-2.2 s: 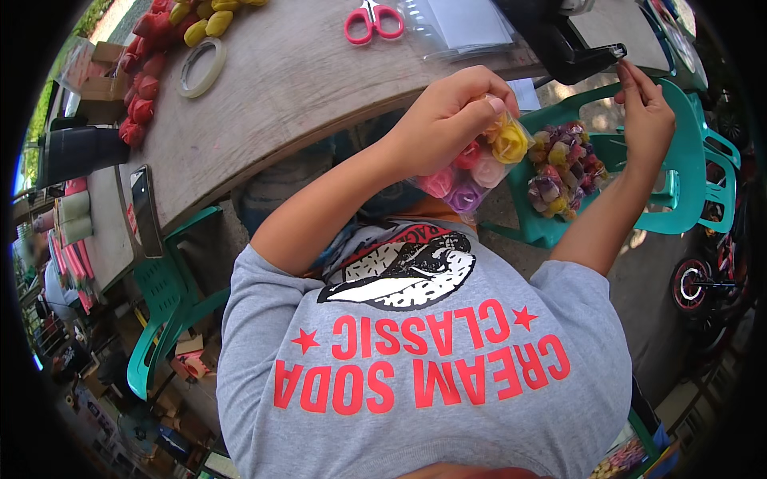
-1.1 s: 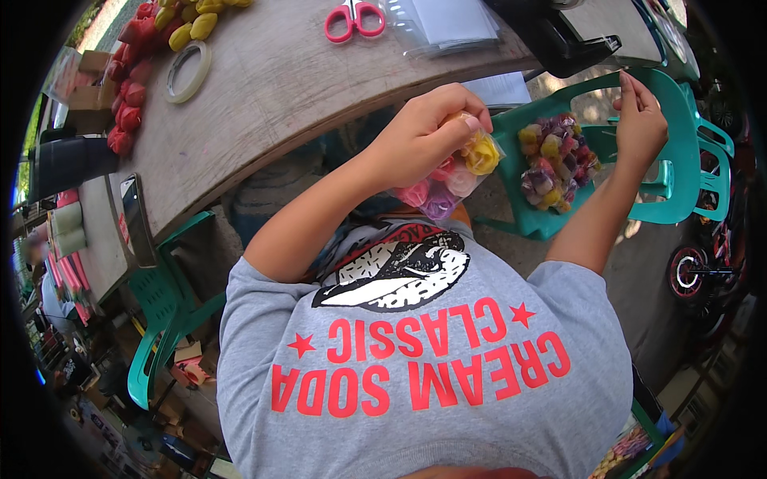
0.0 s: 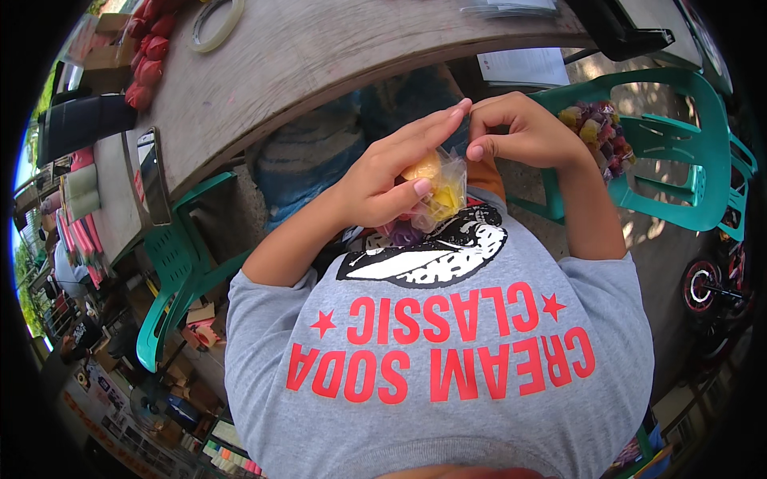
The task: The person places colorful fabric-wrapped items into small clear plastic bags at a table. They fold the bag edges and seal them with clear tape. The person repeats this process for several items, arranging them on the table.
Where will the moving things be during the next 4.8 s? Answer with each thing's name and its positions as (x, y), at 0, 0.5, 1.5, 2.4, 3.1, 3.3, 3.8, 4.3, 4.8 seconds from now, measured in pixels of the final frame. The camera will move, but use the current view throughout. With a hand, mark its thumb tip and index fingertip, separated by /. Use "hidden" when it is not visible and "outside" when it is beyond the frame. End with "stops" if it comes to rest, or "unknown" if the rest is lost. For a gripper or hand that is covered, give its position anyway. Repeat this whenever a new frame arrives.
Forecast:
clear bag filled with multicolored roses: (429, 194) (433, 226) (411, 140) (417, 187) (424, 224) (428, 228) (416, 221) (421, 230) (422, 193)
left hand: (429, 191)/(464, 119) (426, 251)/(461, 183) (427, 195)/(410, 105) (426, 235)/(393, 88) (429, 282)/(424, 111) (429, 288)/(422, 109) (404, 290)/(418, 103) (430, 281)/(428, 128) (442, 238)/(435, 131)
right hand: (465, 159)/(481, 153) (446, 213)/(396, 201) (428, 189)/(433, 161) (445, 151)/(432, 99) (463, 184)/(452, 165) (460, 183)/(453, 174) (459, 188)/(453, 174) (446, 154)/(457, 145) (442, 172)/(436, 156)

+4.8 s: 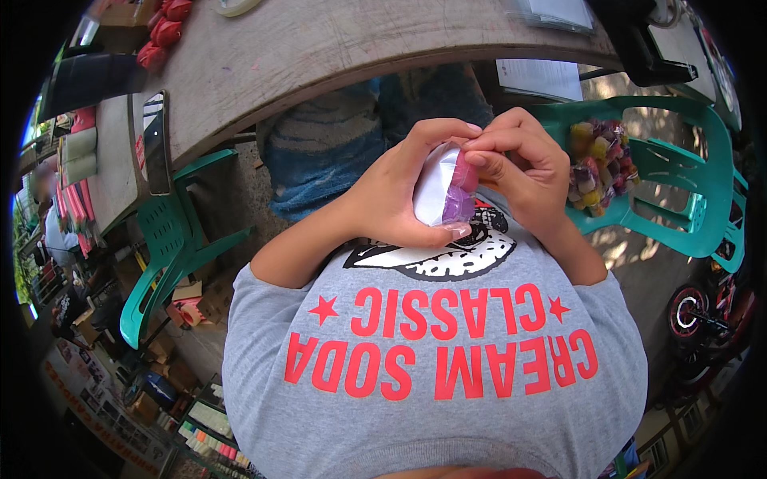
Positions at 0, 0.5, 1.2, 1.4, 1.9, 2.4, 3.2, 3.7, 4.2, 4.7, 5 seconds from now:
clear bag filled with multicolored roses: (446, 187) (523, 143) (577, 126) (577, 138) (529, 168) (501, 147) (489, 181) (477, 150) (475, 132) (475, 133) (476, 144)
left hand: (459, 235)/(467, 127) (550, 101)/(547, 99) (600, 73)/(596, 89) (606, 86)/(597, 99) (564, 122)/(555, 137) (526, 176)/(504, 119) (477, 211)/(526, 133) (477, 164)/(521, 119) (477, 165)/(501, 111) (466, 160)/(503, 132) (477, 180)/(499, 113)

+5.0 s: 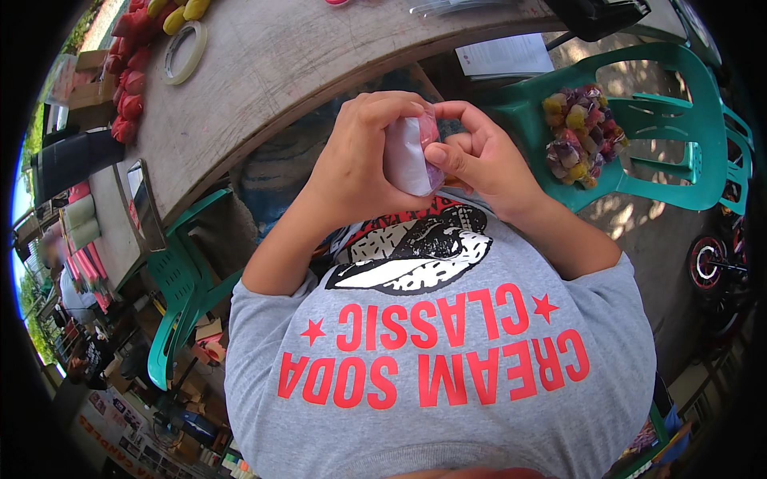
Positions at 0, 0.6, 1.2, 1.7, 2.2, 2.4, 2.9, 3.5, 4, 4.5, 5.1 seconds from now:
clear bag filled with multicolored roses: (412, 153) (551, 111) (594, 142) (605, 171) (603, 164) (596, 184) hidden hidden hidden hidden hidden
clear plastic bag with white card: outside outside outside outside outside outside outside (254, 82) (213, 97) (221, 108) (220, 101)
left hand: (430, 187)/(425, 117) (471, 107)/(475, 85) (460, 113)/(467, 100) (441, 126)/(442, 109) (445, 131)/(450, 111) (426, 107)/(437, 92) (236, 113)/(242, 99) (244, 114)/(245, 86) (245, 102)/(213, 71) (246, 100)/(233, 63) (233, 112)/(230, 79)
right hand: (428, 158)/(423, 121) (522, 123)/(563, 90) (578, 129)/(605, 129) (598, 161)/(618, 172) (602, 157)/(619, 164) (519, 98)/(535, 81) outside (265, 79)/outside (243, 69)/(244, 55) (243, 69)/(253, 52) (242, 122)/(242, 88)

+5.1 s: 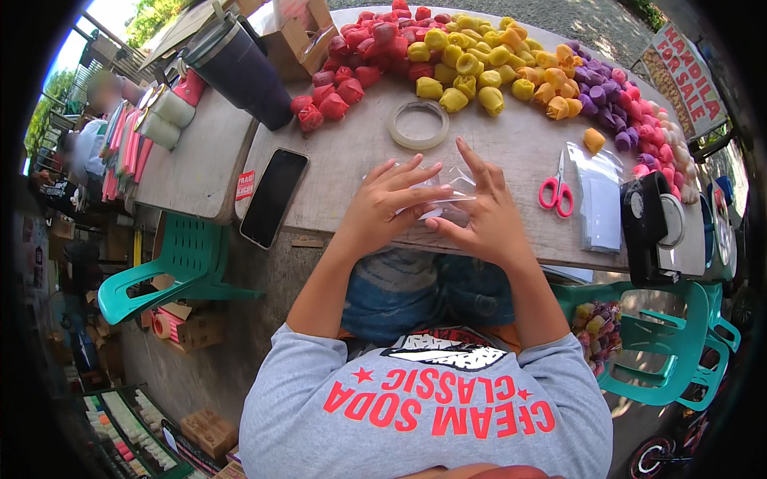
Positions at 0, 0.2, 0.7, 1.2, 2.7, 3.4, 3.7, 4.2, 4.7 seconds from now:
yellow rose: (453, 101) (453, 101) (452, 101) (488, 109) (517, 131) stops
pink rose: hidden hidden hidden hidden hidden (629, 103) (616, 79) (497, 180) (470, 121)
purple rose: hidden hidden hidden hidden hidden hidden hidden (536, 208) (500, 219)
right hand: (431, 224)/(439, 196) (431, 220)/(446, 189) (463, 121)/(458, 101) (490, 102)/(487, 98) (630, 111)/(648, 118) (624, 111)/(634, 116) (601, 90)/(607, 81) (525, 220)/(513, 186) (493, 234)/(491, 205)

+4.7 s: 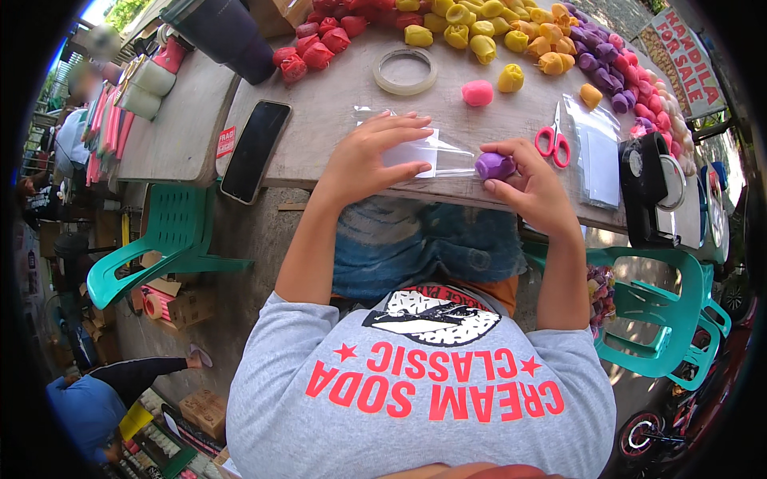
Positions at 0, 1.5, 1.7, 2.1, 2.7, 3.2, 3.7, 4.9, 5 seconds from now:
purple rose: (494, 166) (394, 169) (398, 168) (393, 162) (387, 164) (387, 172) (377, 169) (371, 158) (373, 157)
left hand: (422, 169)/(428, 132) (407, 187)/(410, 141) (412, 187)/(411, 152) (405, 195)/(397, 131) (383, 184)/(386, 147) (390, 205)/(394, 155) (381, 191)/(379, 155) (380, 180)/(367, 146) (382, 179)/(368, 146)
right hand: (487, 182)/(485, 151) (438, 212)/(419, 171) (439, 209)/(429, 174) (446, 217)/(425, 178) (427, 227)/(411, 179) (436, 223)/(406, 172) (426, 220)/(393, 175) (461, 192)/(439, 172) (495, 98)/(481, 87)

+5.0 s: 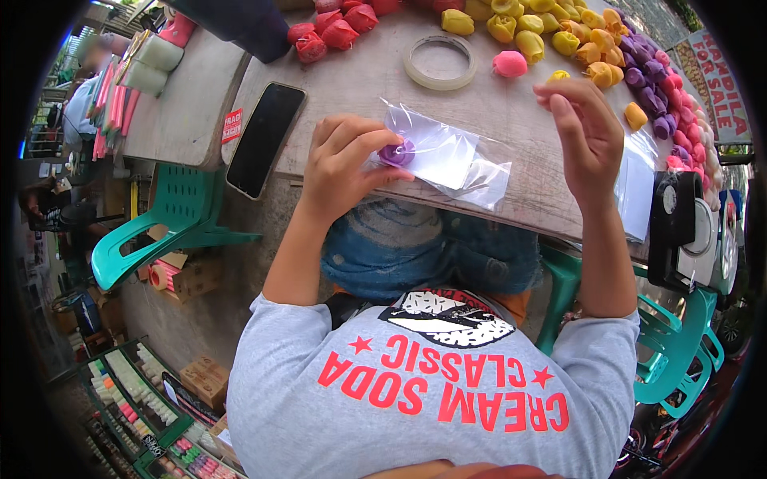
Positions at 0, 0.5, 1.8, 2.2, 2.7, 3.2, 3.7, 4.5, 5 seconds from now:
clear plastic bag with white card: (443, 156) (441, 143) (443, 146) (440, 139) (442, 129) (450, 135) (453, 142) (460, 150) (472, 176)
pink rose: (509, 65) (538, 134) (436, 136) (432, 123) (433, 112) (445, 121) (439, 125) (448, 132) (453, 152)
purple rose: (397, 151) (396, 143) (404, 144) (402, 145) (405, 127) (419, 140) (416, 151) (428, 153) (437, 181)
left hand: (404, 175)/(392, 138) (411, 166)/(392, 130) (411, 168)/(393, 124) (393, 168)/(394, 126) (387, 149)/(377, 121) (405, 163)/(397, 134) (410, 178)/(408, 143) (403, 174)/(403, 150) (427, 204)/(458, 137)
right hand: (544, 108)/(530, 91) (545, 150)/(547, 119) (456, 214)/(461, 150) (445, 212)/(453, 142) (456, 209)/(454, 138) (462, 205)/(451, 144) (455, 214)/(439, 145) (468, 198)/(460, 156) (509, 236)/(485, 176)

